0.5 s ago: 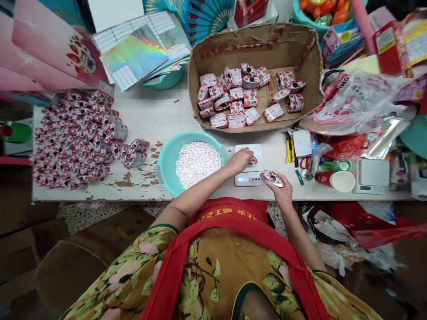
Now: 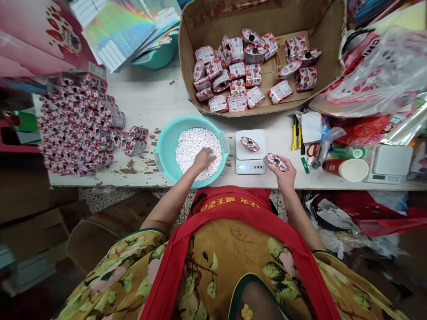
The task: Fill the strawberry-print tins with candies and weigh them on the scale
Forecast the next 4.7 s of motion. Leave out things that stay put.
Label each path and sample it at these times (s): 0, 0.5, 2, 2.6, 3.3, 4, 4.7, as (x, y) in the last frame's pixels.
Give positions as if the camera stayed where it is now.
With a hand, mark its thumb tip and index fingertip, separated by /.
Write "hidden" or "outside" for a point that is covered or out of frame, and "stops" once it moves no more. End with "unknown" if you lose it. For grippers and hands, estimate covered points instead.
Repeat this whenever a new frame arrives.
strawberry-print tin: (250, 144) (250, 144) (153, 132) stops
strawberry-print tin: (276, 163) (275, 158) (251, 140) stops
strawberry-print tin: (238, 104) (238, 104) (236, 101) (232, 95) (240, 103) (208, 144) (202, 151)
left hand: (212, 156)/(211, 154) (207, 145)/(204, 148) (153, 133)/(154, 133) (215, 154)/(209, 152) (188, 141)/(194, 144) (186, 144)/(190, 147) (175, 133)/(181, 141)
right hand: (268, 164)/(276, 156) (267, 161)/(275, 153) (234, 99)/(241, 95) (247, 96)/(252, 89) (229, 116)/(236, 100) (201, 151)/(211, 136) (198, 159)/(197, 153)

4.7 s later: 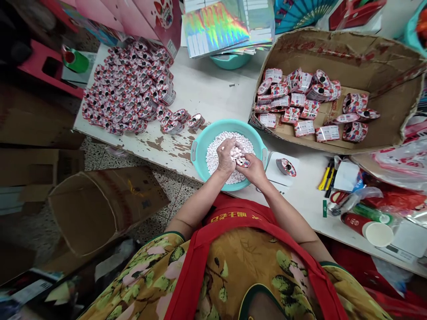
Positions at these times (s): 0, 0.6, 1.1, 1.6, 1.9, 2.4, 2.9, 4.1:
strawberry-print tin: (242, 160) (244, 157) (236, 157) (236, 160) (245, 159) (245, 162) (290, 185) (311, 191)
left hand: (235, 137)/(235, 145) (241, 130)/(237, 142) (239, 129)/(234, 139) (242, 133)/(236, 142) (248, 130)/(244, 141) (229, 124)/(233, 136) (265, 165)/(267, 167) (241, 157)/(239, 158)
right hand: (237, 167)/(237, 159) (239, 163)/(239, 155) (232, 163)/(234, 155) (233, 165)/(235, 159) (238, 163)/(241, 158) (239, 167)/(242, 155) (283, 187)/(289, 178) (306, 190)/(314, 185)

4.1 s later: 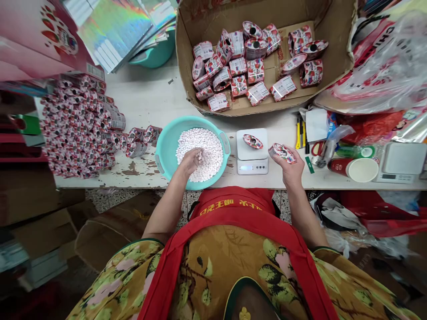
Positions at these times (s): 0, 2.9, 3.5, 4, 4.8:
strawberry-print tin: (283, 153) (253, 143) stops
strawberry-print tin: (258, 92) (256, 95) (248, 130) (208, 155) (198, 149)
left hand: (203, 150)/(203, 151) (192, 133)/(190, 133) (214, 157)/(212, 158) (162, 142)/(175, 149) (174, 129)/(180, 136)
right hand: (274, 156)/(283, 146) (247, 80)/(258, 85) (250, 134)/(259, 117) (208, 164)/(210, 152) (198, 156)/(195, 147)

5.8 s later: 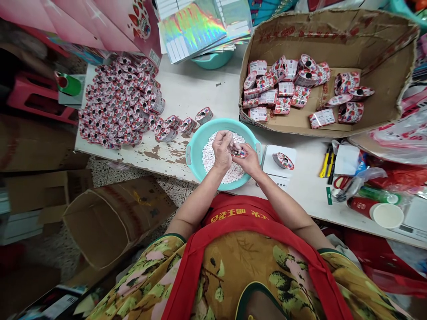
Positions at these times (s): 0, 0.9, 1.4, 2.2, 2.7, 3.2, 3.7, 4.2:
strawberry-print tin: (283, 161) (286, 161) (242, 158) (241, 168) (269, 177) (292, 188) (297, 189) (296, 186)
strawberry-print tin: (238, 152) (309, 166) (287, 163) stops
left hand: (232, 130)/(229, 136) (282, 162)/(281, 164) (236, 145)/(240, 148) (239, 154)/(239, 156) (256, 156)/(254, 156) (291, 168)/(290, 164) (289, 167)/(290, 161) (283, 164)/(282, 164)
right hand: (231, 157)/(234, 148) (303, 167)/(312, 161) (250, 158)/(256, 143) (239, 177)/(243, 168) (268, 185)/(271, 173) (292, 193)/(297, 185) (299, 193)/(305, 186) (298, 189)/(304, 184)

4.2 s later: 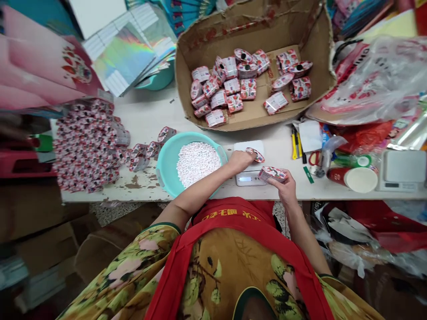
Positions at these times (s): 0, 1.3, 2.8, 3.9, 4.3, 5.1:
strawberry-print tin: (274, 175) (147, 166) stops
strawberry-print tin: (256, 156) (255, 158) hidden (140, 179) stops
strawberry-print tin: (275, 102) (275, 102) (238, 135) (225, 153) (204, 171) (202, 167)
left hand: (251, 158)/(252, 158) (175, 160)/(175, 164) unknown
right hand: (268, 180)/(276, 172) (284, 167)/(282, 165) (231, 142)/(241, 127) (223, 156)/(230, 147) (201, 177)/(200, 168) (197, 175)/(199, 166)

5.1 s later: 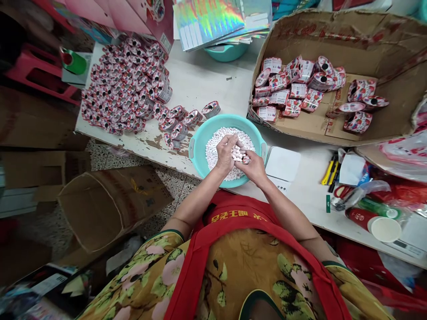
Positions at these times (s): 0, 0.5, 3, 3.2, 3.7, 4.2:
strawberry-print tin: (243, 157) (244, 154) (287, 163) stops
strawberry-print tin: (292, 108) (292, 108) (309, 109) (274, 140) (235, 150) (240, 149)
left hand: (236, 132)/(235, 141) (239, 128)/(238, 141) (222, 138)/(226, 141) (222, 135)/(224, 140) (228, 127)/(229, 139) (232, 120)/(233, 136)
right hand: (236, 162)/(238, 155) (237, 159)/(240, 153) (300, 113)/(310, 101) (268, 143)/(276, 131) (231, 156)/(233, 147) (235, 154)/(236, 147)

